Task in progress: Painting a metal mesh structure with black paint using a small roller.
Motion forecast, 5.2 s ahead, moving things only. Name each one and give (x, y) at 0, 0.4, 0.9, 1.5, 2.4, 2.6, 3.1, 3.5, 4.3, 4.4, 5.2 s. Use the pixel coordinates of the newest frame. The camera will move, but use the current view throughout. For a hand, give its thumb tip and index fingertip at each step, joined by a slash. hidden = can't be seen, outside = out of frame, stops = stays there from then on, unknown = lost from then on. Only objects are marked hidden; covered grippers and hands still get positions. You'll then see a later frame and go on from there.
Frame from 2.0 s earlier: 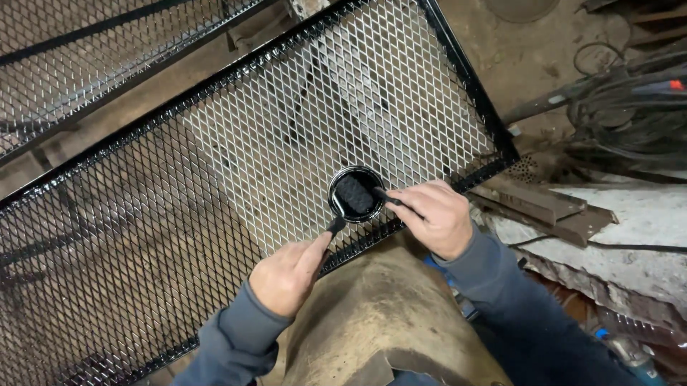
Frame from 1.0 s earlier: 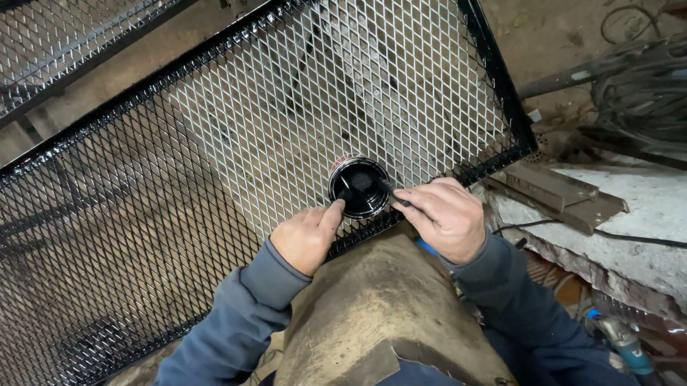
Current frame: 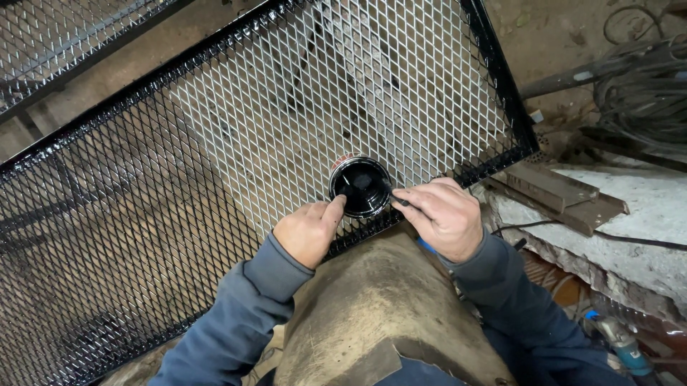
small paint roller: (345, 190) (345, 191) (345, 189) (343, 194) (343, 190) (343, 190) (345, 193) (345, 190) (339, 198) (333, 207) (236, 193)
black-handled paintbrush: (397, 197) (395, 201) (392, 202) (395, 201) (395, 207) (399, 202) (398, 215) (394, 209) (405, 192) (406, 186) (367, 192)
left hand: (327, 219)/(339, 193) (326, 220)/(338, 195) (329, 216)/(339, 192) (328, 222)/(336, 198) (327, 217)/(337, 192) (328, 218)/(338, 193) (328, 223)/(339, 197) (330, 217)/(339, 192) (317, 230)/(328, 205) (319, 240)/(322, 220) (252, 223)/(239, 209)
right hand: (397, 206)/(400, 192) (402, 215)/(407, 201) (401, 214)/(403, 201) (396, 210)/(398, 196) (398, 215)/(400, 201) (401, 209)/(403, 197) (398, 220)/(400, 207) (395, 217)/(398, 203) (421, 210)/(427, 197) (423, 198)/(428, 185) (375, 209)/(397, 153)

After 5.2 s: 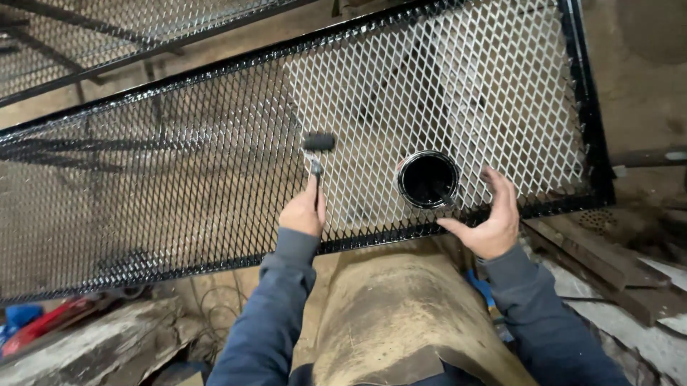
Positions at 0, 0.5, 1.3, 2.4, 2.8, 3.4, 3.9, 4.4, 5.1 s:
small paint roller: (315, 164) (312, 147) (281, 73) (294, 159) (295, 55) (308, 65) (334, 151) (322, 131) (320, 166)
can of black paint: (427, 179) (425, 182) (448, 198) (452, 206) (451, 208) (461, 212) (470, 214) (477, 219) (485, 234)
black-handled paintbrush: (440, 198) (428, 201) (458, 230) (460, 240) (459, 243) (466, 250) (472, 251) (481, 252) (490, 265)
left hand: (319, 195)/(311, 179) (321, 177)/(311, 159) (292, 100)/(281, 85) (294, 187)/(285, 163) (298, 87)/(291, 71) (307, 98)/(302, 73) (338, 181)/(327, 155) (329, 158)/(318, 134) (327, 196)/(315, 175)
right hand: (442, 218)/(483, 171) (405, 209)/(450, 157) (425, 229)/(482, 181) (425, 238)/(485, 193) (424, 240)/(486, 197) (429, 243)/(493, 202) (435, 248)/(503, 208) (442, 248)/(509, 206) (451, 260)/(513, 216)

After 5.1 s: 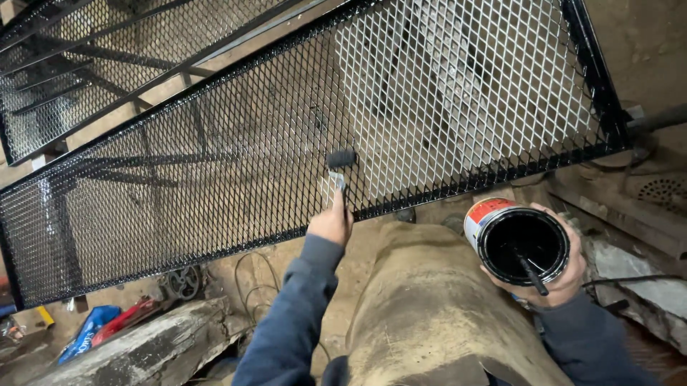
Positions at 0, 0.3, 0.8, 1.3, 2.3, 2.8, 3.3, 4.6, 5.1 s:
small paint roller: (338, 181) (341, 221) (329, 238) (324, 248) (296, 151) (288, 240) (347, 199) (376, 179) (355, 170)
can of black paint: (518, 242) (521, 241) (511, 242) (501, 244) (490, 239) (482, 234) (482, 241) (500, 239) (500, 232)
black-handled paintbrush: (531, 273) (534, 271) (525, 271) (516, 275) (504, 270) (493, 264) (489, 273) (506, 271) (509, 263)
left hand: (349, 211)/(335, 191) (345, 250)/(336, 228) (332, 265)/(321, 241) (331, 275)/(320, 251) (311, 172)/(296, 158) (277, 263)/(279, 242) (310, 213)/(332, 195) (340, 200)/(362, 178) (349, 202)/(347, 176)
right hand: (486, 270)/(551, 216) (488, 267)/(553, 214) (480, 268)/(542, 215) (469, 271)/(526, 215) (457, 266)/(512, 210) (452, 260)/(510, 205) (450, 262)/(514, 211) (464, 264)/(538, 214) (464, 256)/(535, 204)

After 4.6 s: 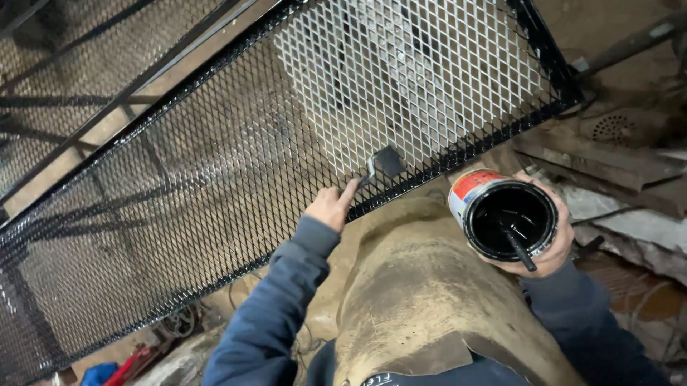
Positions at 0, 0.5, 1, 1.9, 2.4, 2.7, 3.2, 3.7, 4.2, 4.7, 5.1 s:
small paint roller: (365, 178) (342, 173) (345, 197) (282, 84) (308, 143) (270, 70) (300, 130) (350, 213) (334, 134) (337, 165) (364, 199)
can of black paint: (506, 218) (504, 211) (501, 212) (491, 192) (495, 188) (487, 191) (488, 193) (495, 198) (498, 209) (509, 213) (516, 211)
left hand: (334, 208)/(351, 181) (343, 207)/(336, 181) (353, 229)/(338, 203) (305, 105)/(282, 88) (317, 168)/(298, 143) (287, 110)/(268, 82) (319, 164)/(297, 136) (358, 245)/(341, 219) (348, 174)/(331, 148) (337, 199)/(329, 169) (368, 225)/(355, 198)
right hand: (474, 249)/(539, 186) (472, 241)/(534, 176) (475, 247)/(529, 182) (466, 240)/(526, 176) (468, 237)/(525, 174) (465, 239)/(526, 175) (471, 244)/(529, 173) (480, 242)/(532, 173) (480, 246)/(537, 177) (482, 250)/(539, 182) (481, 248)/(547, 185)

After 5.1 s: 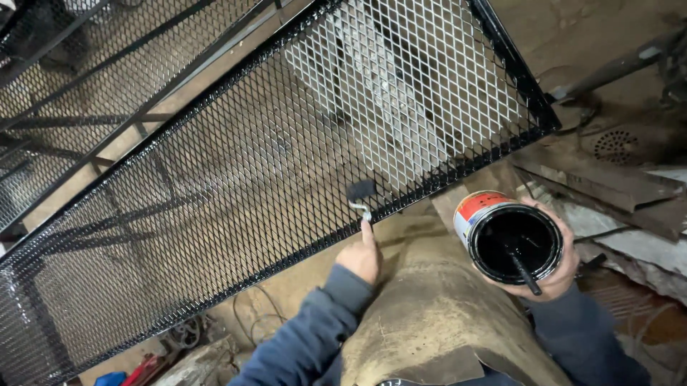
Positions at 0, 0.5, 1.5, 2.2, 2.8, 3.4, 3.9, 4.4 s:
small paint roller: (365, 213) (370, 198) (314, 108) (355, 180) (368, 194) (337, 239) (339, 229) (347, 217)
can of black paint: (510, 239) (515, 242) (520, 215) (515, 187) (518, 147) (487, 157) stops
black-handled paintbrush: (524, 272) (525, 276) (530, 265) (528, 232) (518, 161) hidden hidden hidden
left hand: (368, 239)/(357, 212) (378, 219)/(362, 197) (331, 137)/(309, 110) (361, 207)/(353, 203) (373, 228)/(361, 201) (344, 273)/(327, 251) (338, 261)/(324, 243) (345, 250)/(334, 230)
right hand: (478, 269)/(543, 211) (479, 272)/(544, 214) (481, 258)/(562, 208) (484, 233)/(552, 170) (481, 168)/(543, 114) (474, 207)/(508, 178) outside/(356, 380) (422, 365)/(409, 350)

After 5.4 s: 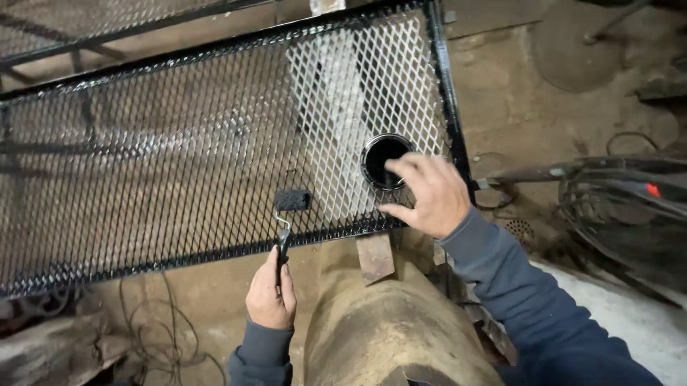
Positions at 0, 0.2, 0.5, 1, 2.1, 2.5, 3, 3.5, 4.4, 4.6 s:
small paint roller: (284, 231) (275, 238) (273, 241) (274, 243) (297, 239) (277, 229) (295, 223) (328, 240) (403, 262) (400, 257)
can of black paint: (386, 162) (386, 162) (389, 160) (407, 156) (390, 174) (403, 246) (405, 255) (409, 247) stops
black-handled paintbrush: (388, 179) (388, 179) (388, 179) (388, 179) (387, 207) (402, 280) (410, 283) (423, 283) (466, 268) (466, 269)
left hand: (283, 267)/(273, 247) (277, 275)/(267, 255) (277, 277)/(265, 257) (278, 278)/(266, 258) (263, 271)/(281, 243) (261, 264)/(271, 239) (280, 257)/(280, 234) (304, 273)/(310, 252) (381, 294)/(397, 269) (383, 289)/(396, 264)
right hand: (384, 206)/(393, 163) (376, 202)/(389, 126) (386, 189)/(399, 121) (414, 196)/(422, 154) (388, 202)/(401, 141) (406, 272)/(408, 213) (410, 281)/(411, 235) (418, 289)/(421, 261) (453, 276)/(460, 263) (453, 276)/(459, 265)

